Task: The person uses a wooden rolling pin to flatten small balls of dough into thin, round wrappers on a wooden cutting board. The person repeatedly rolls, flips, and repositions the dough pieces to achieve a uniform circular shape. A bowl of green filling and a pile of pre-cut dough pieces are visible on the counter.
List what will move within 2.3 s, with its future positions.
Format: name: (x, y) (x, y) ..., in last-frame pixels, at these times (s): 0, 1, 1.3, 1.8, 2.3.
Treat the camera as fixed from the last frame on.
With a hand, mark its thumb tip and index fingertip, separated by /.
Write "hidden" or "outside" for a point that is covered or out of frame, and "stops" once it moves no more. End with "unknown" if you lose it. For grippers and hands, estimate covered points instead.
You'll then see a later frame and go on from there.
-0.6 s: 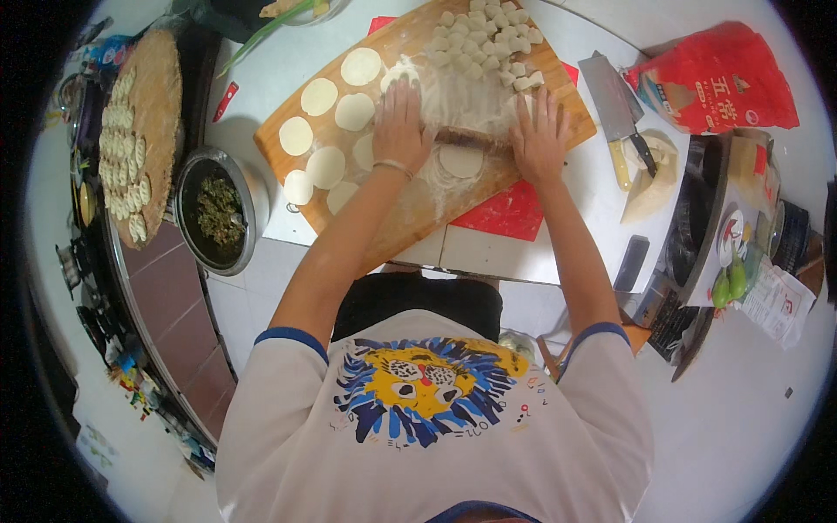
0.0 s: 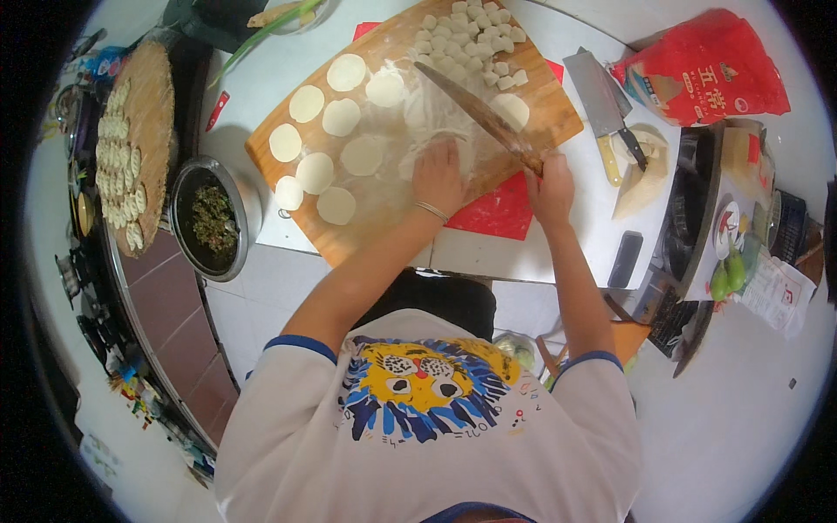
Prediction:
wooden rolling pin: (480, 115) (462, 134) (557, 104) (539, 96) (537, 116)
round dough wrapper: (442, 153) (452, 154) (457, 150) (456, 157) (462, 143)
left hand: (467, 174)/(453, 139) (422, 178)/(417, 140) (459, 155)/(471, 130) (445, 149)/(448, 134) (452, 160)/(448, 123)
right hand: (524, 170)/(540, 156) (512, 176)/(524, 161) (547, 158)/(560, 156) (530, 148)/(553, 143) (496, 127)/(470, 114)

